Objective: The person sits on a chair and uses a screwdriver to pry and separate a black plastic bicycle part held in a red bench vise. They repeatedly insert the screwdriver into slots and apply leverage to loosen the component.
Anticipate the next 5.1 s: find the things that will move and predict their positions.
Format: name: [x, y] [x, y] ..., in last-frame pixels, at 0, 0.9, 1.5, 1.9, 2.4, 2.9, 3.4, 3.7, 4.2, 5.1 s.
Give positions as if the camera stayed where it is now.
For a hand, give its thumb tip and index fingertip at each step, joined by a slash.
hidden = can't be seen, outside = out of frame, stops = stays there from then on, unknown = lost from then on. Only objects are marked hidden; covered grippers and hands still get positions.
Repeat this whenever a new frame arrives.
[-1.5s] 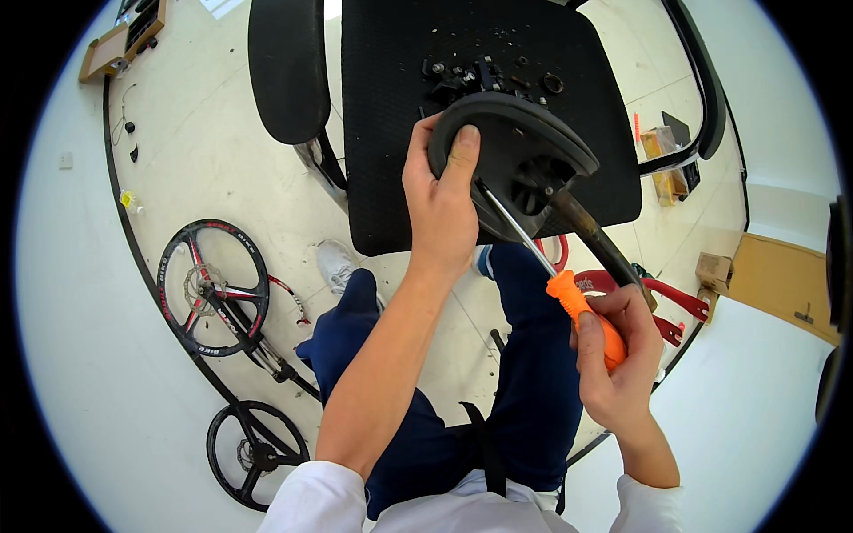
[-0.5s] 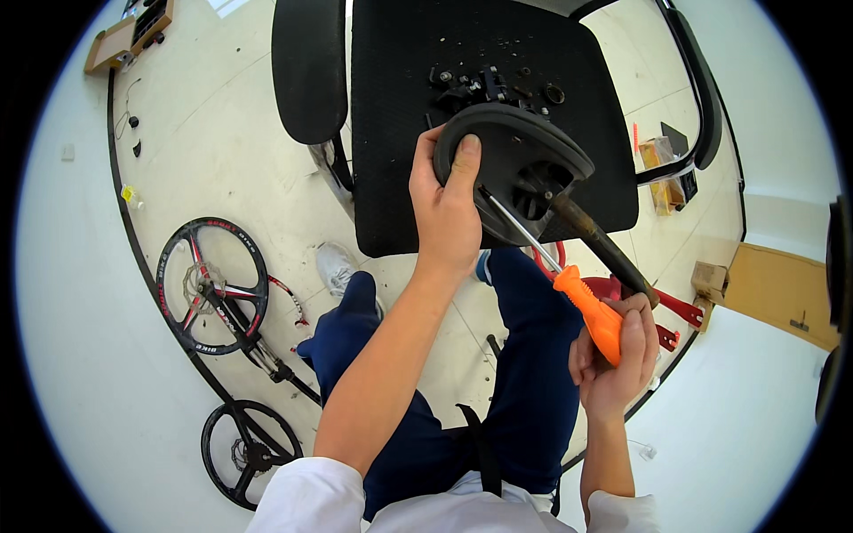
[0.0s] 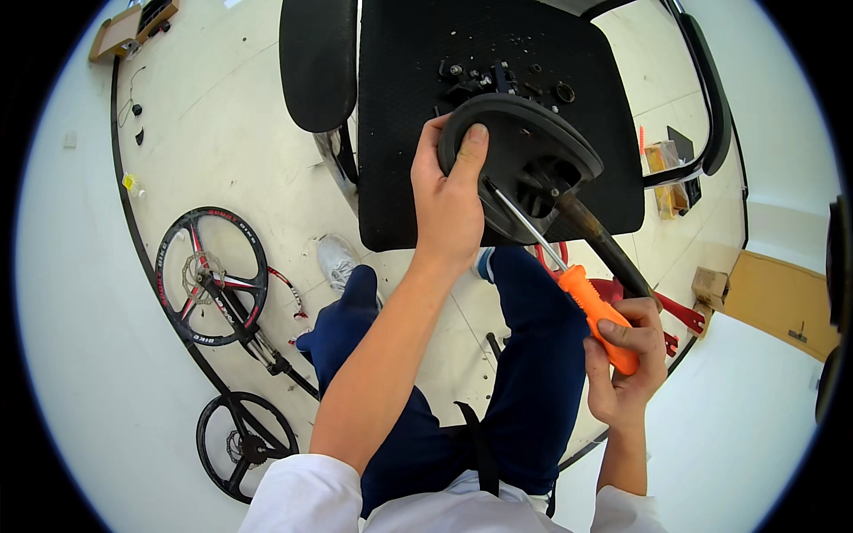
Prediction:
black bicycle saddle with seat post: [524, 161] [528, 162] [532, 164] [539, 166] [573, 180] [561, 143] [557, 143] [551, 138] [488, 135] [510, 175]
orange-handled screwdriver: [572, 278] [573, 280] [581, 278] [581, 289] [576, 309] [543, 285] [542, 301] [544, 288] [645, 301] [588, 237]
left hand: [480, 121]/[479, 121] [481, 123]/[482, 122] [487, 124]/[488, 125] [506, 135]/[498, 128] [553, 157]/[541, 133] [565, 106]/[546, 89] [556, 100]/[534, 89] [546, 93]/[527, 85] [424, 96]/[427, 92] [487, 169]/[462, 119]
right hand: [588, 341]/[605, 323] [608, 323]/[616, 298] [606, 304]/[606, 292] [599, 317]/[598, 306] [579, 333]/[568, 325] [536, 310]/[530, 311] [548, 317]/[529, 316] [535, 313]/[553, 291] [664, 317]/[652, 300] [601, 267]/[599, 248]

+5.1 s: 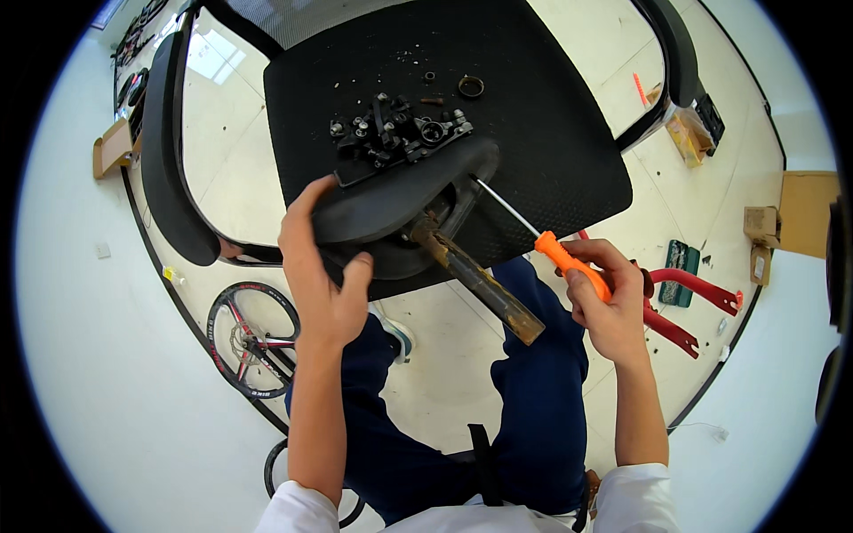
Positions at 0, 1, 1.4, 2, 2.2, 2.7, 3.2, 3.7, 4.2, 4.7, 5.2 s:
black bicycle saddle with seat post: [400, 220] [423, 197] [426, 199] [438, 205] [439, 203] [432, 199] [436, 206] [443, 213] [443, 211] [427, 201] [430, 204]
orange-handled screwdriver: [546, 243] [530, 235] [537, 223] [548, 216] [547, 211] [535, 210] [537, 232] [521, 261] [515, 264] [547, 250] [537, 240]
left hand: [367, 227]/[332, 188] [431, 156]/[391, 154] [433, 158]/[395, 159] [447, 175]/[410, 167] [445, 174]/[407, 164] [439, 170]/[405, 160] [436, 184]/[409, 162] [437, 204]/[420, 164] [440, 198]/[420, 162] [437, 174]/[415, 159] unknown
right hand: [570, 275]/[565, 252] [555, 268]/[550, 247] [569, 250]/[564, 239] [587, 225]/[571, 230] [577, 225]/[571, 223] [559, 247]/[559, 227] [554, 250]/[552, 245] [528, 274]/[518, 280] [511, 281]/[514, 274] [564, 277]/[562, 249] [557, 271]/[553, 242]

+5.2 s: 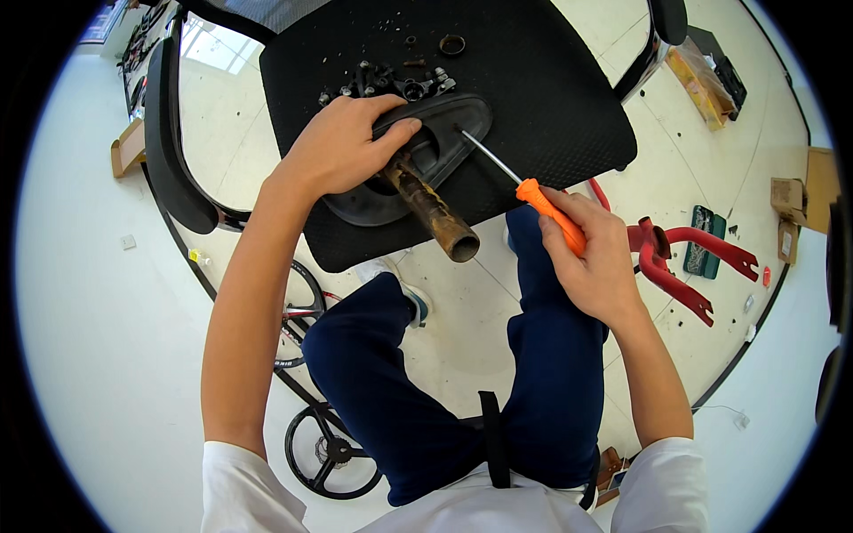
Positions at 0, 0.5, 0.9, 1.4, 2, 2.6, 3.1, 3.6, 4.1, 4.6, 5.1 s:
black bicycle saddle with seat post: [417, 161] [421, 163] [424, 164] [423, 164] [426, 165] [425, 183] [411, 176] [420, 185] [316, 503] outside outside
orange-handled screwdriver: [528, 191] [535, 169] [533, 170] [524, 173] [536, 173] [540, 162] [539, 157] [543, 153] outside outside outside
right hand: [550, 223]/[546, 193] [565, 191]/[561, 195] [565, 179]/[555, 189] [561, 208]/[540, 163] [550, 179]/[554, 205] [570, 188]/[572, 173] [553, 165]/[555, 185] [561, 167]/[576, 190] outside outside outside

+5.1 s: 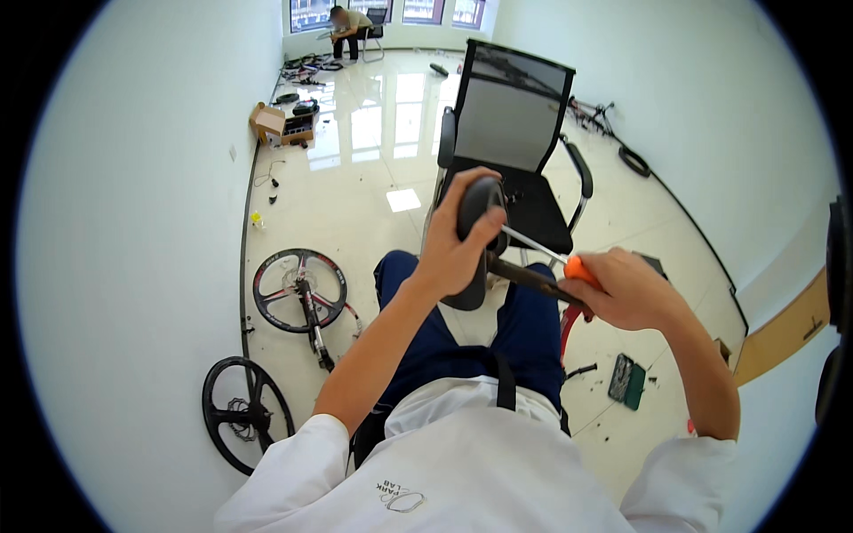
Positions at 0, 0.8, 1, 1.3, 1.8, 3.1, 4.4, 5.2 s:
black bicycle saddle with seat post: [480, 243] [513, 279] [513, 283] [518, 284] [524, 290] [483, 363] [480, 368] [475, 365]
orange-handled screwdriver: [573, 265] [602, 288] [609, 291] [612, 299] [614, 315] [571, 335] [568, 331] [556, 337]
left hand: [502, 212]/[494, 180] [531, 223]/[534, 205] [525, 211]/[538, 208] [530, 212]/[542, 207] [546, 237]/[545, 210] [474, 294]/[493, 312] [476, 298]/[504, 310] [465, 296]/[496, 312]
right hand: [567, 284]/[588, 286] [616, 301]/[626, 305] [615, 304]/[627, 309] [618, 317]/[634, 309] [617, 331]/[619, 331] [614, 328]/[595, 330] [627, 284]/[615, 299] [603, 355]/[620, 332]

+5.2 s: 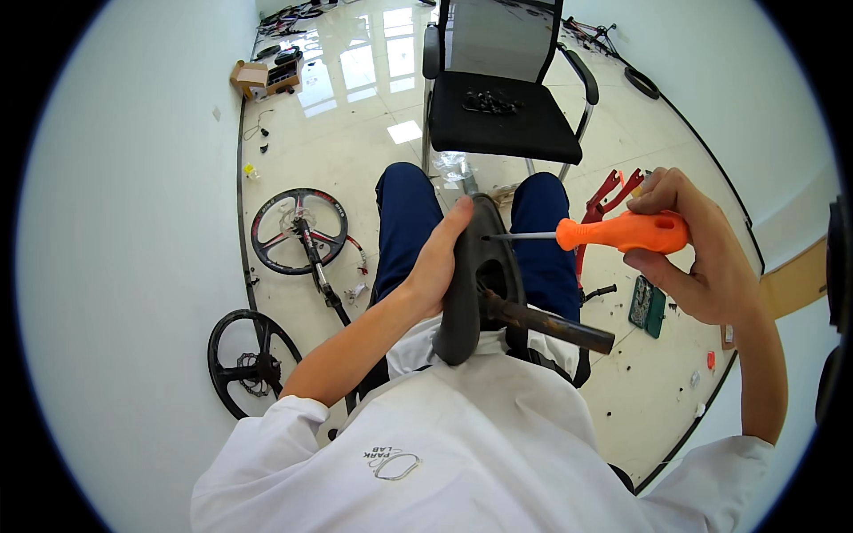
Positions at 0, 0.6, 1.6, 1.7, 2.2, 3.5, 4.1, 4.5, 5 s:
black bicycle saddle with seat post: [477, 280] [478, 278] [480, 278] [475, 279] [472, 274] [474, 271] [464, 266] stops
orange-handled screwdriver: [569, 235] [577, 229] [565, 228] [558, 230] [550, 213] [544, 205] [533, 196] [517, 204] [508, 196]
left hand: [458, 197]/[498, 218] [454, 196]/[494, 215] [465, 198]/[502, 213] [456, 195]/[495, 213] [445, 191]/[487, 210] [455, 189]/[493, 211] [437, 183]/[480, 202] [429, 183]/[473, 201] [429, 183]/[472, 199]
right hand: [630, 258]/[650, 228] [651, 165]/[609, 184] [625, 202]/[630, 196] [631, 242]/[647, 220] [599, 194]/[605, 193] [606, 159]/[591, 172] [591, 216]/[595, 184] [569, 187]/[599, 189] [562, 198]/[555, 167]

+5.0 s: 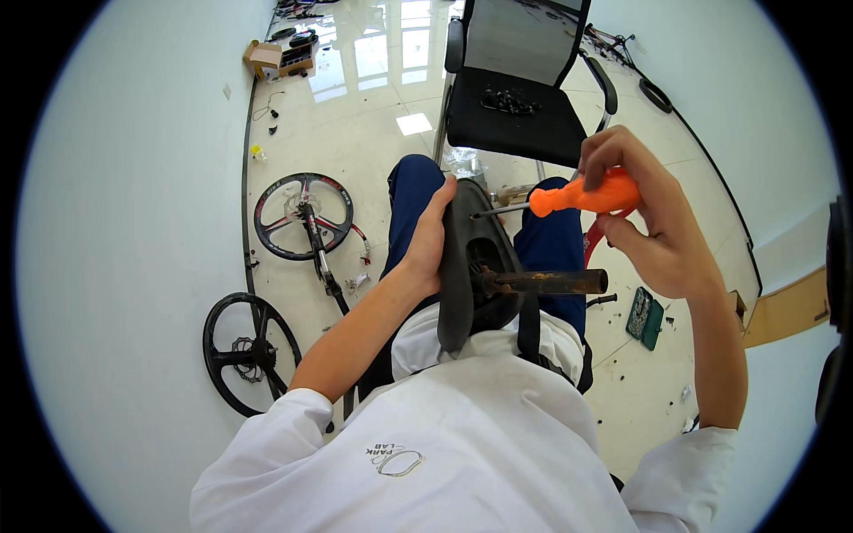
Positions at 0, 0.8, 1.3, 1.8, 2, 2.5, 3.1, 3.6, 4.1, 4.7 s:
black bicycle saddle with seat post: [475, 264] [475, 262] [452, 242] [461, 230] [467, 229] [474, 231] [482, 259] [479, 271] [477, 269] [459, 268]
orange-handled screwdriver: [541, 201] [571, 182] [679, 242] [580, 304] [576, 307] [569, 315] [537, 336] [530, 309] [528, 288] [566, 277]
left hand: [450, 178]/[491, 199] [452, 197]/[492, 215] [394, 187]/[451, 189] [391, 167]/[459, 158] [395, 166]/[465, 159] [409, 171]/[476, 171] [437, 201]/[493, 209] [447, 207]/[495, 217] [445, 206]/[502, 206] [451, 209]/[501, 217]
right hand: [594, 209]/[590, 177] [633, 199]/[634, 180] [714, 271]/[719, 243] [630, 331]/[637, 299] [627, 330]/[634, 300] [619, 341]/[627, 313] [580, 367]/[593, 340] [556, 318]/[553, 294] [550, 279]/[541, 236] [523, 292]/[526, 280]

